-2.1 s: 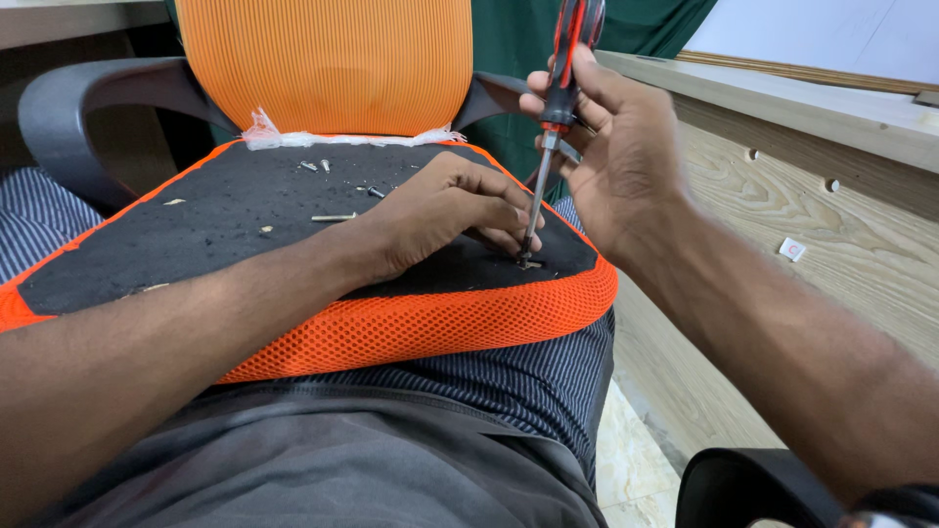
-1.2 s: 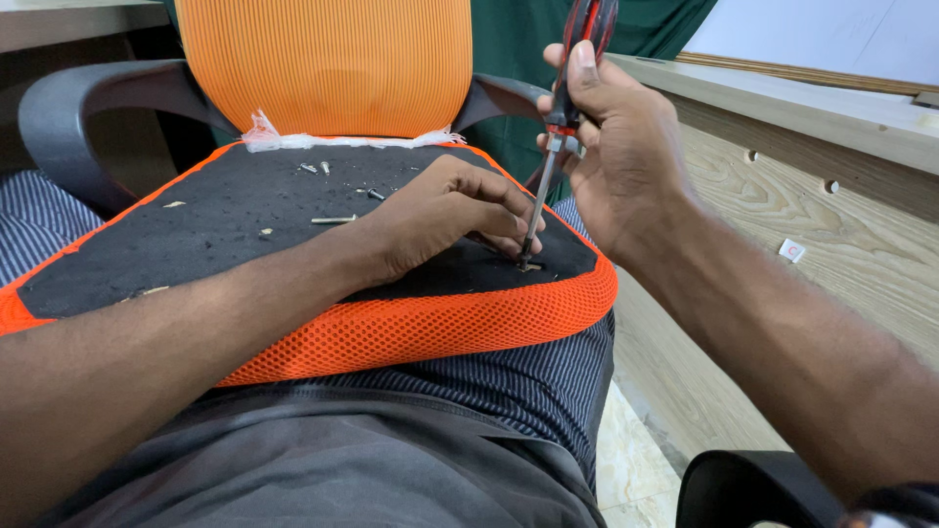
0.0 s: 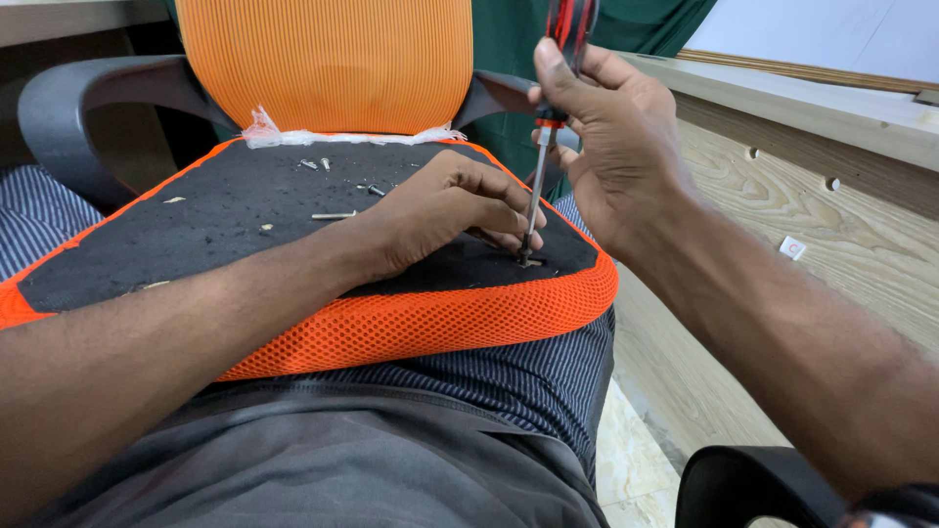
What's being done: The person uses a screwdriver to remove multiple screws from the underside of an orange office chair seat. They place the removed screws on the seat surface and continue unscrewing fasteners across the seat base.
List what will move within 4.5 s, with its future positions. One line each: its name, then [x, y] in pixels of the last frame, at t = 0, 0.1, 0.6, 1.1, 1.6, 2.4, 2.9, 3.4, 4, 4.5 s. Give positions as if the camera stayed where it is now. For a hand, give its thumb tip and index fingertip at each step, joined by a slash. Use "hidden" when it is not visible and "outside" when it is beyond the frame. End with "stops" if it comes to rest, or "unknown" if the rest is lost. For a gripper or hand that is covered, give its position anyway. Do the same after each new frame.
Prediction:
right hand: [546, 49]/[539, 56] [549, 51]/[536, 54] [556, 41]/[545, 59] [588, 41]/[557, 50] [585, 31]/[552, 44] [574, 41]/[547, 67] [599, 44]/[563, 65] [596, 47]/[555, 55] [593, 30]/[563, 53] [575, 29]/[560, 53]

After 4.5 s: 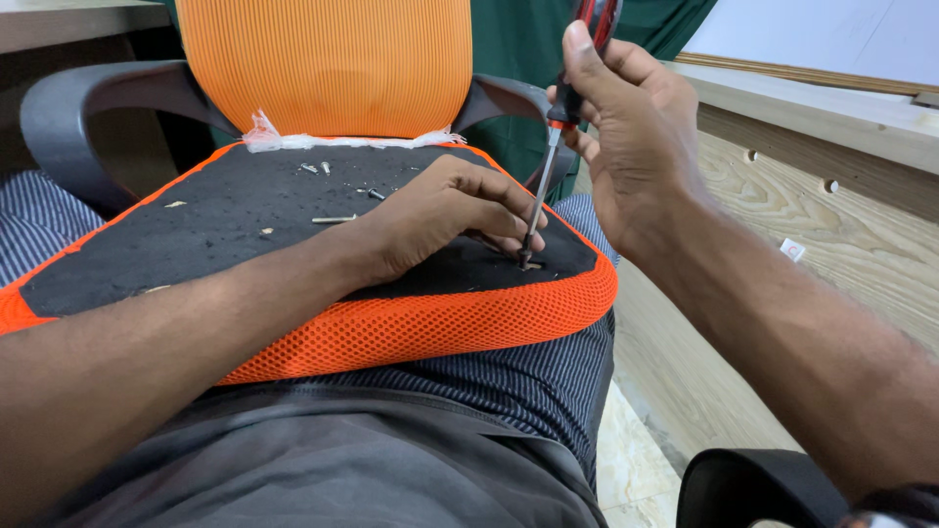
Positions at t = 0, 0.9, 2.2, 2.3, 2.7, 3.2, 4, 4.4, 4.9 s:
left hand: [517, 225]/[538, 227] [538, 220]/[541, 234] [542, 209]/[544, 210] [544, 212]/[538, 212] [549, 186]/[562, 198] [548, 182]/[561, 196] [543, 184]/[555, 188] stops
right hand: [578, 35]/[563, 58] [565, 42]/[551, 53] [566, 38]/[546, 49] [562, 47]/[545, 57] [581, 46]/[550, 61] [570, 48]/[544, 64] [566, 60]/[544, 79] [572, 42]/[547, 62] [581, 44]/[544, 58]

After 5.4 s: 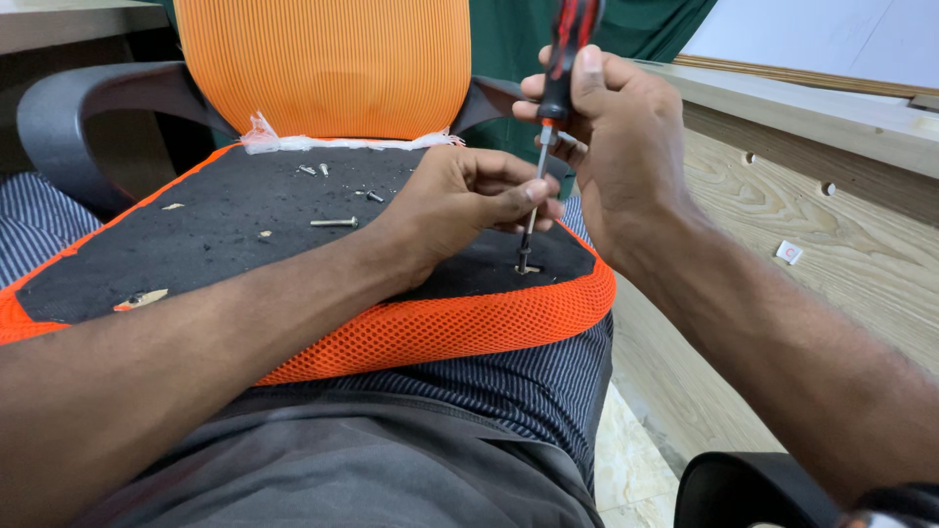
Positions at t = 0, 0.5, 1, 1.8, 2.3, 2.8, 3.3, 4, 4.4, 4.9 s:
right hand: [592, 46]/[549, 60] [593, 46]/[547, 60] [588, 46]/[538, 59] [558, 69]/[535, 76] [561, 67]/[533, 74] [581, 58]/[541, 67] [593, 60]/[555, 63] [560, 61]/[543, 63] [564, 57]/[542, 73] [575, 57]/[548, 69]

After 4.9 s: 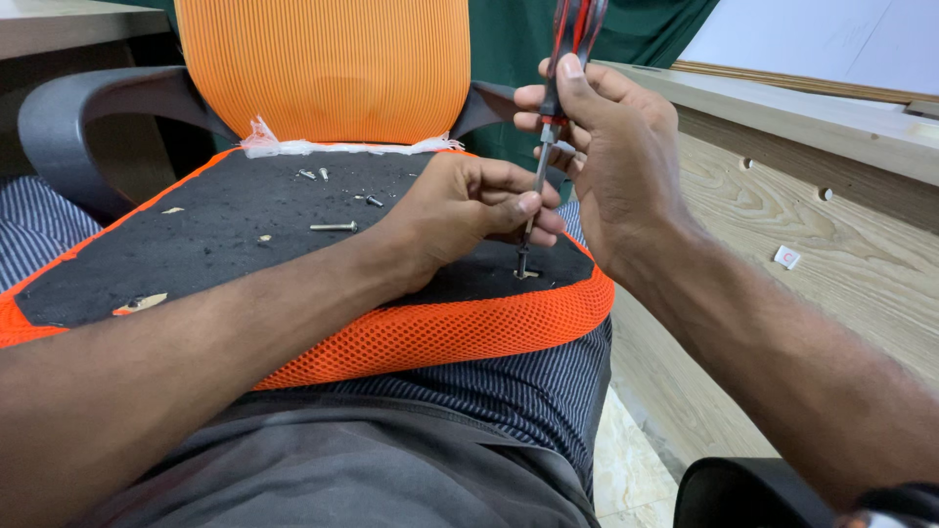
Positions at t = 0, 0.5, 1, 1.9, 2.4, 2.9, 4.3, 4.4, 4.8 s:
red and black screwdriver: [552, 119] [556, 119] [549, 120] [549, 121] [529, 121] [537, 121] [593, 131] [563, 144] [529, 190]
black screw: [522, 261] [523, 261] [526, 262] [522, 261] [527, 264] [525, 262] [503, 241] [487, 232] hidden
left hand: [537, 199]/[553, 202] [543, 204]/[556, 203] [546, 213]/[540, 212] [544, 206]/[545, 210] [542, 208]/[541, 209] [541, 195]/[554, 198] [505, 233]/[501, 218] [490, 223]/[485, 208] [413, 222]/[415, 221]
right hand: [572, 65]/[545, 75] [566, 66]/[543, 80] [566, 59]/[541, 77] [544, 68]/[529, 87] [538, 69]/[516, 89] [538, 75]/[526, 87] [603, 96]/[620, 97] [567, 121]/[607, 113] [530, 170]/[556, 162]

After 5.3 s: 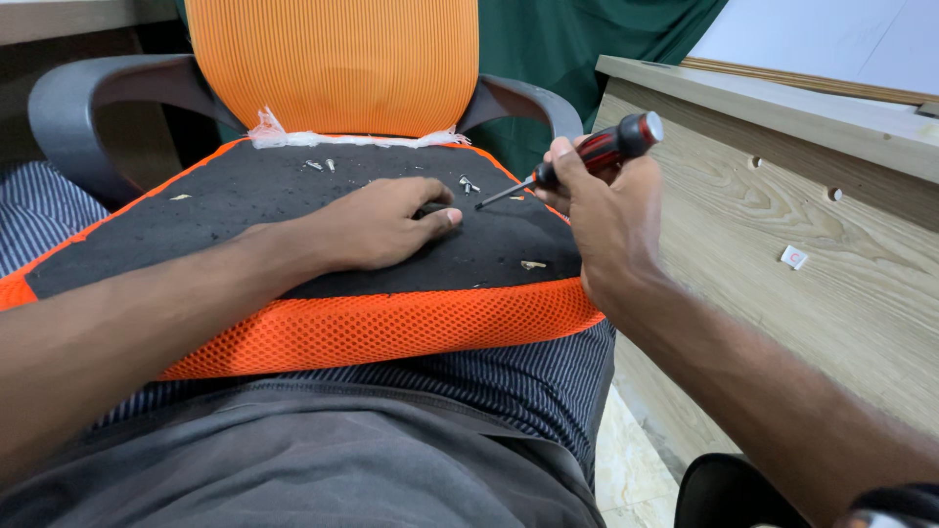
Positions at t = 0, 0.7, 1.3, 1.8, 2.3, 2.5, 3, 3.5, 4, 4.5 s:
red and black screwdriver: [540, 179] [538, 182] [539, 183] [542, 185] [535, 196] [552, 207] [572, 231] [573, 216] [606, 206] [564, 189]
orange chair seat with black underside: [330, 243] [330, 243] [330, 243] [330, 243] [330, 243] [330, 243] [330, 243] [342, 249] [329, 252] [324, 267]
left hand: [457, 218]/[447, 211] [333, 282]/[362, 246] [268, 252]/[287, 219] [270, 229]/[248, 202] [244, 209]/[246, 198] [222, 215]/[221, 203] [216, 199]/[176, 208] [203, 199]/[162, 223] [178, 193]/[126, 230] [156, 210]/[116, 200]
right hand: [557, 141]/[567, 152] [558, 148]/[562, 161] [560, 148]/[558, 167] [580, 140]/[576, 175] [561, 151]/[568, 180] [574, 154]/[572, 182] [518, 191]/[518, 210] [519, 198]/[536, 196] [532, 203]/[577, 202] [534, 214]/[579, 225]

